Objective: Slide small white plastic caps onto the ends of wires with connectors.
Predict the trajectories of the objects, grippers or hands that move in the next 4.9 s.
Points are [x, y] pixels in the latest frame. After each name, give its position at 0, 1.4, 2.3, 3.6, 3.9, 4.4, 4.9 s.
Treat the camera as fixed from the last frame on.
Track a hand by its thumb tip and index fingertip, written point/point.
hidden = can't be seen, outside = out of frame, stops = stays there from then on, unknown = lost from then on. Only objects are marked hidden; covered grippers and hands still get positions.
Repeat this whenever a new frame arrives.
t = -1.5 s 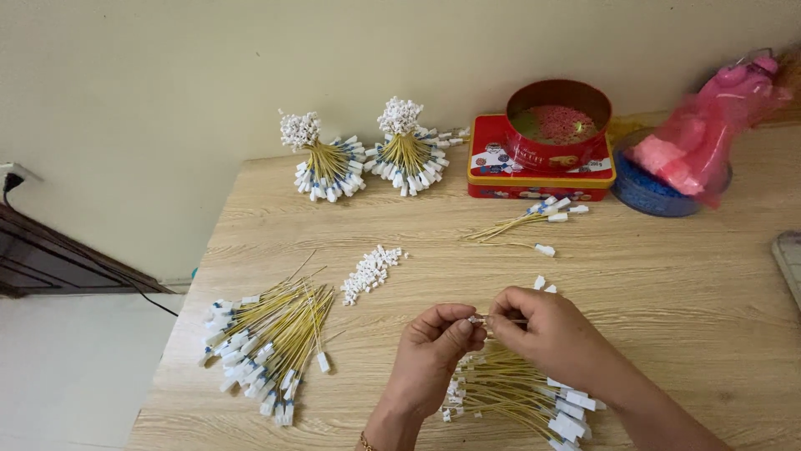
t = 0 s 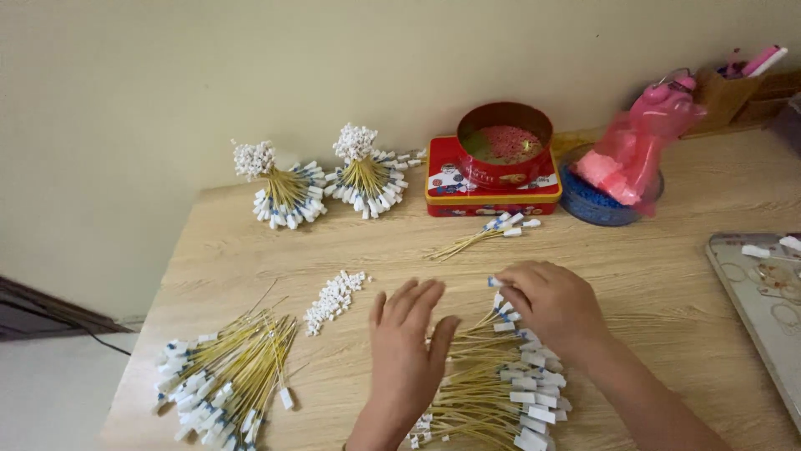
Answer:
yellow wire with white connector: [476, 281] [473, 341] [484, 325] [471, 347] [471, 343] [473, 349] [471, 353]
small white plastic cap: hidden hidden [368, 285] [442, 347] [438, 345] [440, 352] [445, 355]
left hand: [450, 320]/[438, 292] [447, 347]/[448, 348] [378, 289]/[370, 279] [435, 350]/[440, 351] [432, 350]/[438, 341] [433, 355]/[440, 347] [439, 360]/[444, 352]
right hand: [502, 293]/[503, 279] [464, 339]/[464, 346] [470, 327]/[473, 332] [452, 350]/[456, 351] [457, 345]/[461, 348] [457, 352]/[460, 353] [453, 355]/[457, 346]

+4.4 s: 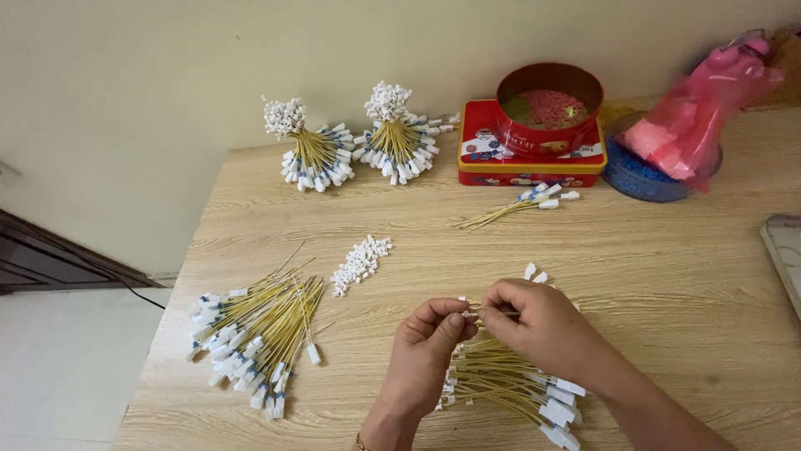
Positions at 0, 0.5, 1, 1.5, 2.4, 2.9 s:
yellow wire with white connector: hidden hidden hidden hidden [495, 273] [479, 302]
small bunch of yellow wires with connectors: [517, 205] [517, 205] [517, 205] [516, 211] [496, 220] [496, 220]
left hand: [459, 317]/[466, 310] [464, 322]/[470, 314] [455, 319]/[456, 312] [455, 319]/[456, 310] [484, 285]/[477, 270] [459, 306]/[464, 308]
right hand: [485, 315]/[487, 316] [481, 318]/[485, 310] [533, 229]/[535, 223] [532, 219]/[527, 201] [517, 280]/[511, 259] [483, 305]/[483, 291]

